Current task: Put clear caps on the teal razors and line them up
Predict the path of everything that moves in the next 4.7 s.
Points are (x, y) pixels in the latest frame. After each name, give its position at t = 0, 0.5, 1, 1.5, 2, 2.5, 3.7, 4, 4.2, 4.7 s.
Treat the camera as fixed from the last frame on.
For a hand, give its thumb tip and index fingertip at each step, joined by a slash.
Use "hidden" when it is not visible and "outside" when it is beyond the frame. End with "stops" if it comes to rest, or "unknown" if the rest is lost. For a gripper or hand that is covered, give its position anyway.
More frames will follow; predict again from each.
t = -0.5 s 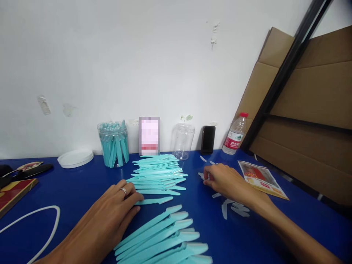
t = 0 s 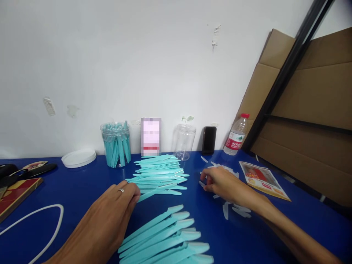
teal razor: (156, 191) (157, 200) (161, 205) (160, 219) (167, 241) hidden hidden hidden hidden hidden
teal razor: hidden hidden hidden hidden (158, 193) (158, 192) (150, 197) (154, 188) (153, 186) (157, 197)
clear razor cap: (203, 185) (192, 179) (181, 201) (175, 213) (188, 235) hidden hidden hidden hidden hidden
clear razor cap: hidden hidden hidden hidden hidden hidden (196, 182) (197, 180) (192, 177) (186, 183)
left hand: (141, 199)/(138, 207) (138, 208)/(142, 207) (139, 212)/(141, 217) (135, 236)/(151, 219) (139, 191)/(141, 190) (139, 200)/(152, 194) (140, 196)/(137, 209) (141, 188)/(133, 203) (140, 188)/(132, 206) (142, 198)/(133, 216)
right hand: (208, 187)/(204, 183) (194, 186)/(192, 180) (185, 206)/(184, 205) (176, 220)/(180, 220) (195, 236)/(197, 238) (210, 188)/(210, 187) (198, 182)/(198, 183) (194, 175)/(195, 178) (191, 177)/(188, 174) (186, 185)/(185, 186)

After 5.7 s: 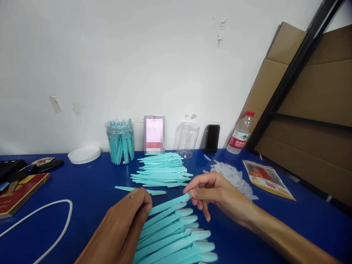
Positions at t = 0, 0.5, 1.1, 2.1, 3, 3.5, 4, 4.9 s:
teal razor: (167, 205) (164, 211) (168, 215) hidden hidden hidden hidden hidden
teal razor: (140, 190) (140, 190) (140, 190) (146, 194) (162, 197) (158, 196) (162, 211) (173, 240)
clear razor cap: (187, 197) (181, 205) (188, 211) hidden hidden hidden hidden hidden
clear razor cap: hidden hidden hidden (207, 172) (184, 194) (186, 183) (180, 202) (199, 231)
right hand: (190, 195)/(185, 195) (186, 206)/(183, 208) (198, 213)/(197, 217) (210, 172)/(210, 173) (186, 197)/(185, 195) (190, 182)/(187, 179) (183, 204)/(183, 201) (196, 234)/(192, 232)

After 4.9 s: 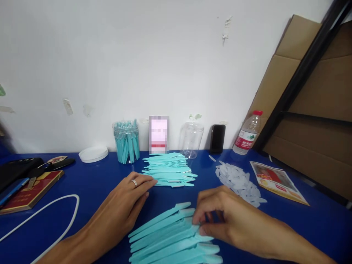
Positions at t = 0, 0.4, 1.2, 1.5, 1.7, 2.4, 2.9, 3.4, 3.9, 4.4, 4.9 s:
teal razor: hidden (170, 184) (160, 190) (158, 191) (158, 191) (163, 190) (164, 191) (166, 200) (164, 207) (165, 217) hidden
clear razor cap: hidden hidden (201, 176) (202, 176) (204, 176) (187, 180) (185, 183) (182, 194) (184, 199) (186, 208) hidden
left hand: (149, 193)/(160, 183) (146, 193)/(160, 184) (150, 194)/(159, 191) (149, 192)/(153, 195) (148, 193)/(152, 195) (152, 192)/(147, 206) (153, 192)/(148, 206) (150, 206)/(150, 211) (152, 207)/(156, 222) (156, 200)/(151, 218) (148, 197)/(155, 193)
right hand: (200, 234)/(196, 232) (218, 160)/(214, 157) (204, 178)/(199, 176) (203, 179)/(199, 176) (206, 179)/(200, 172) (193, 182)/(197, 180) (188, 182)/(192, 182) (185, 197)/(189, 196) (190, 202)/(181, 201) (193, 211)/(190, 218) (218, 161)/(214, 162)

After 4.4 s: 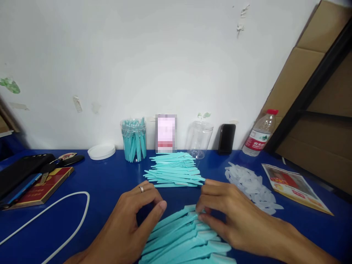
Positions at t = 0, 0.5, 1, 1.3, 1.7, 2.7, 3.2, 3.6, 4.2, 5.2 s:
teal razor: (171, 186) (174, 185) (170, 189) (170, 186) (175, 189) (177, 193) (180, 193) (178, 198) (179, 203) (193, 240)
clear razor cap: hidden hidden (230, 175) (224, 170) (203, 178) (201, 181) (201, 185) (197, 192) (202, 200) (223, 245)
left hand: (166, 201)/(161, 220) (156, 197)/(163, 194) (157, 194)/(155, 197) (154, 190)/(152, 199) (158, 193)/(153, 208) (159, 198)/(157, 209) (165, 202)/(160, 218) (166, 205)/(159, 222) (165, 210)/(167, 208) (155, 194)/(163, 185)
right hand: (204, 215)/(202, 222) (230, 162)/(225, 164) (237, 182)/(237, 183) (228, 171)/(229, 175) (205, 178)/(203, 179) (204, 177)/(204, 181) (208, 178)/(207, 181) (203, 192)/(203, 192) (206, 204)/(199, 199) (221, 257)/(216, 245)

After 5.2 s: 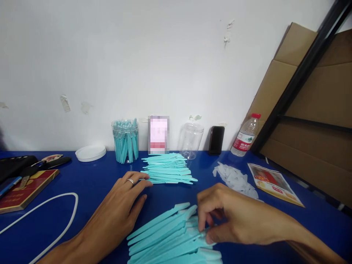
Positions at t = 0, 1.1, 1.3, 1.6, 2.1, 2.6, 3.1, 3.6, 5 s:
teal razor: hidden (171, 190) (167, 192) (163, 193) (161, 188) (165, 189) (167, 192) (169, 194) (167, 197)
clear razor cap: (209, 240) (209, 251) stops
clear razor cap: hidden hidden hidden (216, 171) (214, 172) (195, 183) (194, 182) (192, 183) (186, 191)
left hand: (146, 195)/(154, 185) (148, 200)/(161, 187) (150, 199)/(158, 191) (150, 198)/(151, 198) (146, 191)/(143, 199) (151, 193)/(146, 207) (151, 200)/(148, 209) (152, 200)/(148, 212) (152, 201)/(148, 215)
right hand: (206, 251)/(202, 240) (188, 187)/(187, 180) (205, 166)/(206, 169) (221, 172)/(219, 172) (215, 170)/(214, 171) (189, 189)/(192, 187) (189, 188)/(188, 184) (192, 186)/(193, 182) (190, 185)/(193, 190)

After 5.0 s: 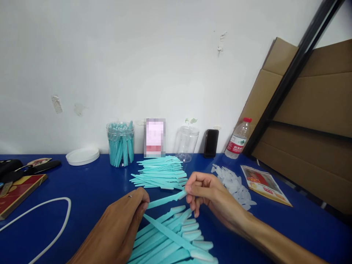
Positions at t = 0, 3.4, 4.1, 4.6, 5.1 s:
teal razor: (178, 239) (216, 232) (156, 180) (163, 216) hidden
left hand: (148, 205)/(144, 220) (153, 216)/(167, 206) (137, 185)/(140, 175) (150, 207)/(157, 191) (143, 197)/(151, 183)
right hand: (187, 187)/(189, 193) (233, 247)/(222, 244) (183, 186)/(180, 191) (184, 215)/(173, 207) (212, 166)/(213, 170)

